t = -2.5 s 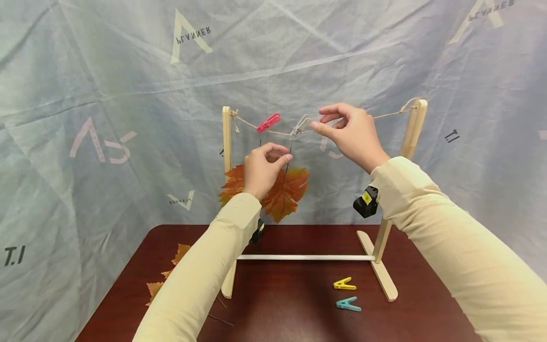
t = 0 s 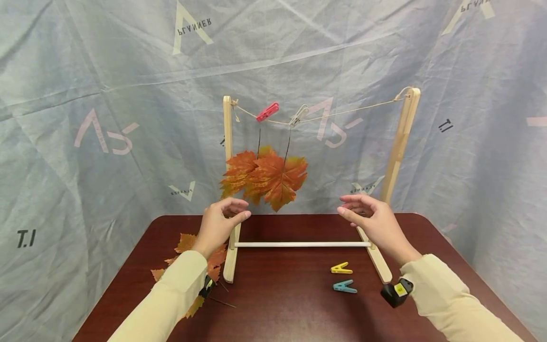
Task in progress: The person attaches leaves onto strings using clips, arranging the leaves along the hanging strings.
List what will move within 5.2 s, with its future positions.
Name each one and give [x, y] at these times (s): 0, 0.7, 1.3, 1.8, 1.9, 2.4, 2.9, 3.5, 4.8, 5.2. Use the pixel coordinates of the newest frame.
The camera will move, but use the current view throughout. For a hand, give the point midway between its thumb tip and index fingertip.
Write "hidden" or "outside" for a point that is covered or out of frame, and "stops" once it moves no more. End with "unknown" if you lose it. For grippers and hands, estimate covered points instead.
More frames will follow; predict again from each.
orange maple leaf: [163, 276] [163, 276] [163, 276] [163, 276] [163, 276] [163, 276] [163, 276] [163, 276] [191, 270] [190, 270]
left hand: [260, 209] [248, 241] [247, 260] [246, 276] [245, 278] [239, 292] [238, 296] [238, 299] [238, 293] [240, 289]
right hand: [348, 204] [356, 229] [356, 246] [357, 257] [357, 259] [357, 270] [357, 274] [356, 280] [352, 284] [354, 276]

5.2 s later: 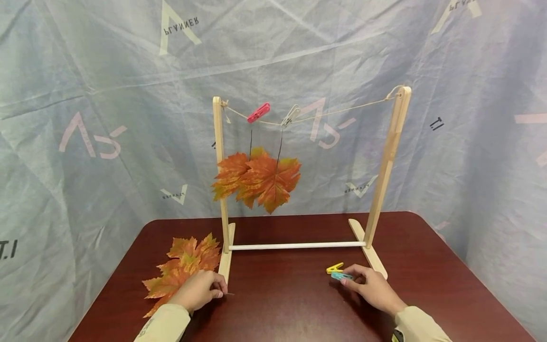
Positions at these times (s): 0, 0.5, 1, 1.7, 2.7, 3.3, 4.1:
light blue clothespin: [341, 276] [338, 265] [338, 259] [338, 246] [340, 224] [339, 207] [336, 176]
orange maple leaf: [173, 281] [169, 281] [173, 279] [202, 297] [242, 281] [259, 259] [283, 235]
left hand: [234, 294] [238, 284] [245, 275] [252, 262] [279, 233] [290, 210] [305, 184]
right hand: [350, 277] [348, 264] [349, 255] [349, 239] [352, 222] [350, 203] [348, 173]

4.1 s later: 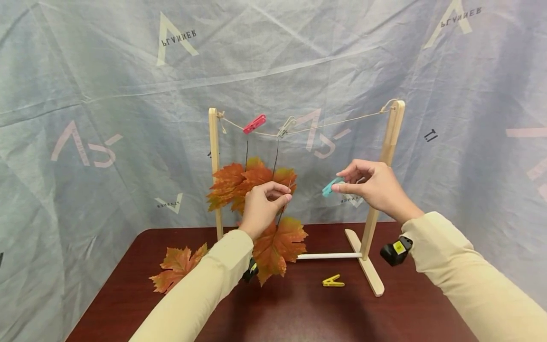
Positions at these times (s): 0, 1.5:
light blue clothespin: [332, 187] [324, 124]
orange maple leaf: [278, 246] [307, 197]
left hand: [301, 193] [323, 148]
right hand: [344, 183] [337, 118]

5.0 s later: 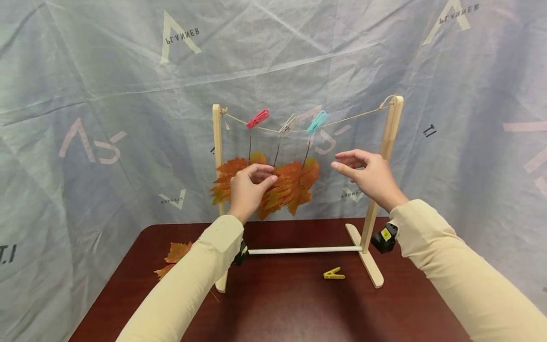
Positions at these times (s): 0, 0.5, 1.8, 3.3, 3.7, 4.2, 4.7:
left hand: [286, 173] [273, 191] [246, 233] [227, 278] [224, 284] [222, 288] [223, 293]
right hand: [342, 161] [342, 180] [342, 220] [342, 256] [342, 263] [344, 268] [343, 272]

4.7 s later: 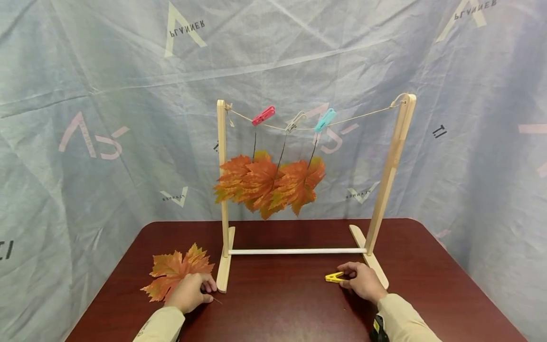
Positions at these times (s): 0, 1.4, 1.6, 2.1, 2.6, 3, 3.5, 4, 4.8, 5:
yellow clothespin: [335, 277] [331, 268] [331, 266] [332, 263] [334, 260] [337, 251] [335, 239] [339, 227] [343, 207] [344, 202]
orange maple leaf: [178, 272] [178, 277] [177, 278] [174, 282] [187, 287] [216, 300] [236, 296] [250, 278] [283, 253] [289, 247]
left hand: [224, 295] [231, 288] [232, 286] [240, 278] [251, 272] [262, 266] [274, 252] [283, 235] [307, 212] [313, 206]
right hand: [348, 276] [341, 269] [342, 266] [343, 261] [345, 256] [347, 246] [345, 235] [347, 225] [353, 207] [355, 202]

